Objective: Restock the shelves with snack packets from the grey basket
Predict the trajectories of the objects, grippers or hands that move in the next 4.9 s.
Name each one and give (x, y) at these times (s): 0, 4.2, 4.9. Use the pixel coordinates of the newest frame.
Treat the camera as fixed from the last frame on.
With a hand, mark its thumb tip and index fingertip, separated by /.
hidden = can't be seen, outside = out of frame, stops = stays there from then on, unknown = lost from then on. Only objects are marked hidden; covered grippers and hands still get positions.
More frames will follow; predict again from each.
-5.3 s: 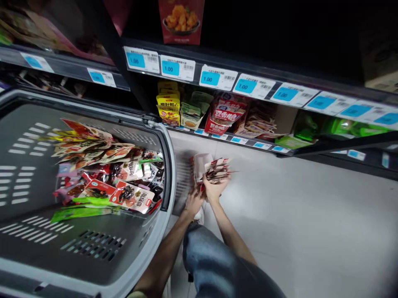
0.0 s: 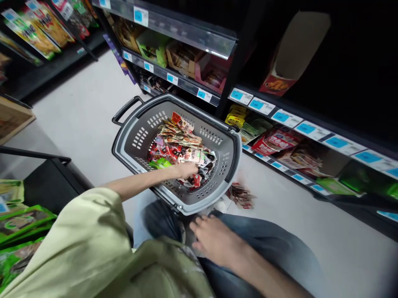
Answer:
bunch of pink snack packets: (158, 149) (171, 150) (170, 145)
left hand: (193, 172)/(191, 174) (162, 159)/(165, 157) (172, 149)/(174, 147)

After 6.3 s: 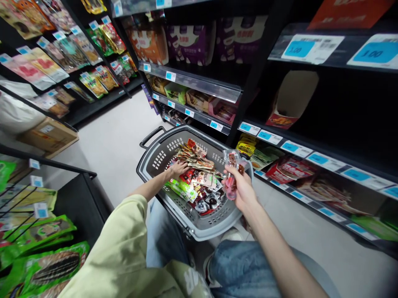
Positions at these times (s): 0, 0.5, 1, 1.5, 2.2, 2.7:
bunch of pink snack packets: (231, 175) (230, 173) (231, 173) (218, 174) (230, 163) (259, 164)
left hand: (178, 180)/(189, 168) (179, 177)/(189, 170) (181, 168)/(184, 163) (196, 168)/(195, 162) (226, 172)/(229, 152) (250, 180)/(257, 148)
right hand: (225, 165)/(228, 169) (222, 166)/(225, 168) (224, 164)/(226, 166) (211, 171)/(216, 167) (217, 168)/(229, 157) (249, 161)/(241, 158)

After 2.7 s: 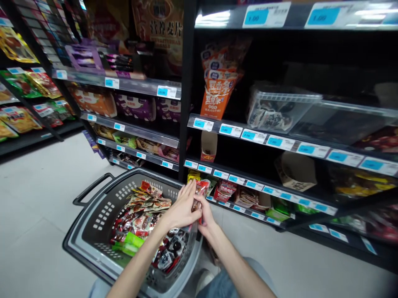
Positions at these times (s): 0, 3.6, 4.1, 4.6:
bunch of pink snack packets: (200, 195) (213, 149) stops
bunch of dark red snack packets: (124, 227) (124, 227) (124, 227) (114, 227)
left hand: (199, 210)/(197, 182) (157, 225)/(155, 223) unknown
right hand: (194, 195)/(189, 193) (183, 181)/(185, 174) (173, 218)/(169, 217) (172, 223)/(167, 224)

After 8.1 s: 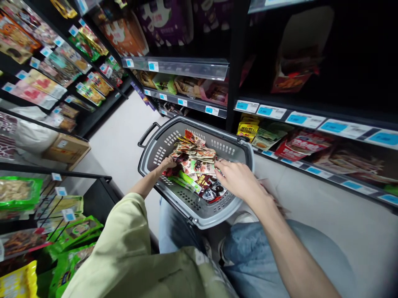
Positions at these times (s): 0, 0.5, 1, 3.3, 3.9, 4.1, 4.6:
bunch of dark red snack packets: (168, 168) (169, 167) (208, 156) (299, 34) (289, 63) stops
left hand: (177, 165)/(173, 163) (176, 163)/(174, 165) (211, 155)/(215, 139) (233, 159)/(239, 154) (200, 147)/(207, 146) (174, 143)/(177, 141) (191, 149)/(196, 143)
right hand: (218, 170)/(218, 171) (218, 169)/(217, 170) (191, 166)/(201, 149) (291, 22)/(298, 31) (255, 200)/(272, 188) (257, 200)/(269, 193) (273, 190)/(275, 190)

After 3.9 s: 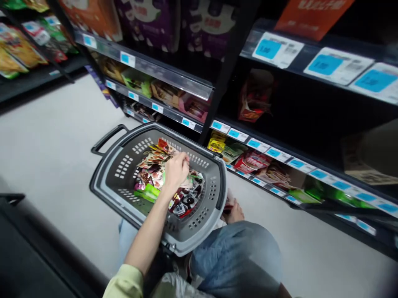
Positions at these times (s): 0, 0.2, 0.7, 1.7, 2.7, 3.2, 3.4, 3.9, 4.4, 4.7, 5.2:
red and white snack pouch: (167, 147) (167, 147) (167, 147) (176, 154) (204, 187) (207, 187) (206, 187) (215, 184) stops
cream snack packet with orange picture: hidden hidden hidden hidden (160, 156) (163, 157) (169, 169) (165, 156) stops
left hand: (181, 162)/(188, 162) (151, 156)/(157, 154) (167, 162)/(172, 155) (175, 153)/(174, 156) (150, 159)/(153, 161) (155, 152)/(159, 152) (164, 153)/(165, 154) (151, 156)/(155, 158) (156, 163)/(156, 166) (151, 157)/(153, 160) unknown
right hand: (221, 210)/(233, 198) (223, 210)/(231, 202) (236, 202)/(237, 201) (217, 216)/(216, 194) (207, 175)/(207, 169) (210, 175)/(209, 169) (208, 175)/(206, 170) (217, 171)/(215, 167) (219, 170)/(217, 166) stops

